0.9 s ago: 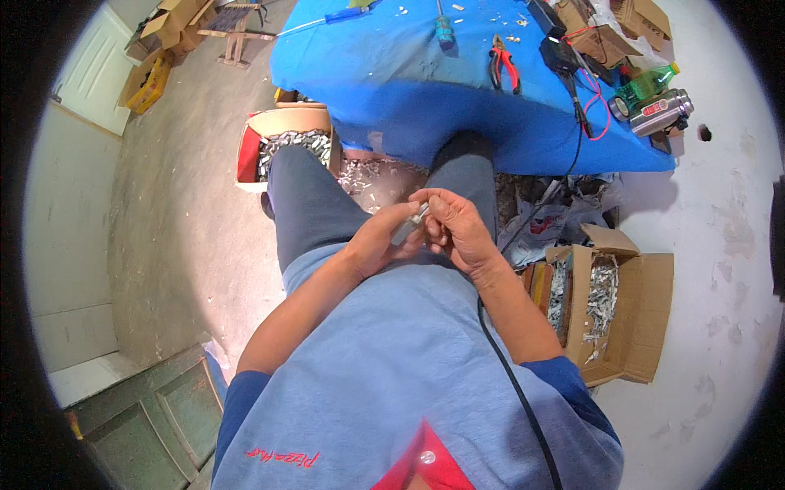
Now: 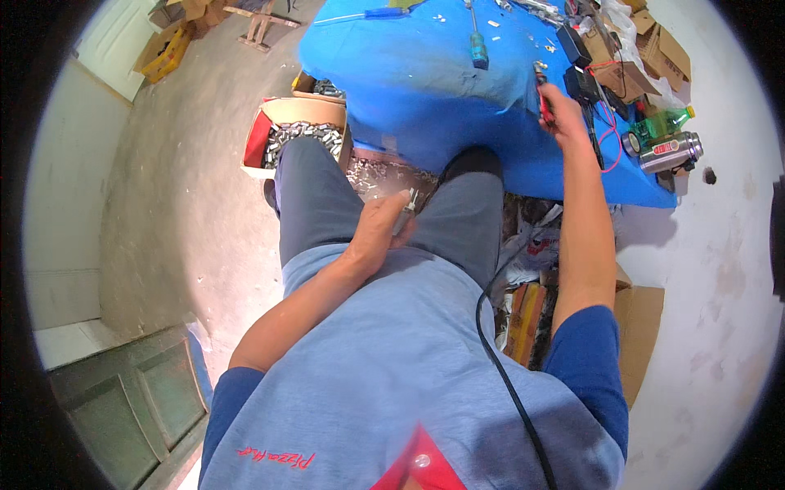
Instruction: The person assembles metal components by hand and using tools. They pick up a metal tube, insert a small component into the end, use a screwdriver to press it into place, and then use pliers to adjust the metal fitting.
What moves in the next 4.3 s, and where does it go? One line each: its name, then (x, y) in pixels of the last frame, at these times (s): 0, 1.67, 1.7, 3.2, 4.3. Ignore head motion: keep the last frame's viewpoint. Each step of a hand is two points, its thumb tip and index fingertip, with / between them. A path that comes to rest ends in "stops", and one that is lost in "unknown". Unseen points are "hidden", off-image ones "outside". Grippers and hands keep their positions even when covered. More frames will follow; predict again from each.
red and black pliers: (543, 96) (446, 252) (446, 252) (455, 255) (460, 260)
right hand: (545, 91)/(539, 103) (477, 288)/(442, 256) (477, 288)/(442, 256) (471, 283)/(447, 274) (487, 294)/(457, 283)

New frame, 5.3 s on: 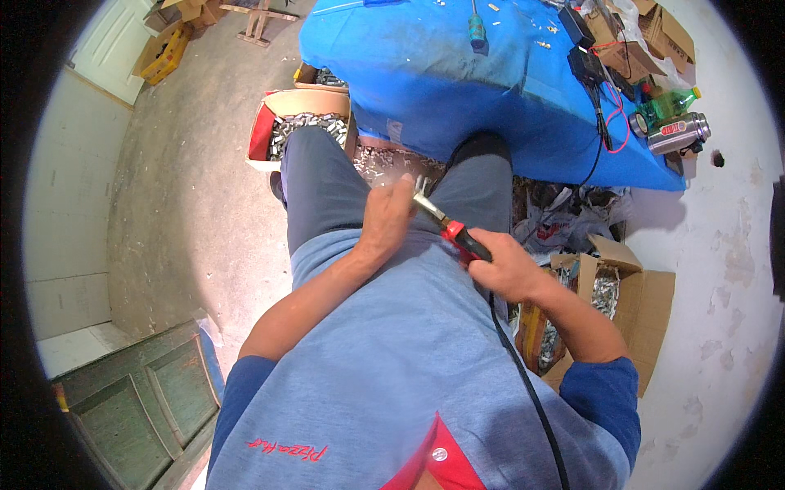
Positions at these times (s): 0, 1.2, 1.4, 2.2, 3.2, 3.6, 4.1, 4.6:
red and black pliers: (455, 232) (459, 154) (462, 156) (473, 211) (462, 230) (462, 218) stops
metal tube with fitting: (417, 191) (422, 218) (427, 223) (414, 213) (414, 211) (412, 201) stops
left hand: (401, 176)/(408, 210) (417, 173)/(435, 203) (425, 180)/(440, 210) (436, 221)/(423, 230) (422, 215)/(415, 208) (427, 212)/(419, 213) (431, 218)/(417, 222) (427, 206)/(415, 213)
right hand: (477, 261)/(463, 244) (445, 196)/(437, 163) (448, 199)/(439, 165) (473, 249)/(466, 235) (479, 265)/(481, 251) (477, 255)/(472, 239) (481, 254)/(476, 217) (479, 261)/(471, 234)

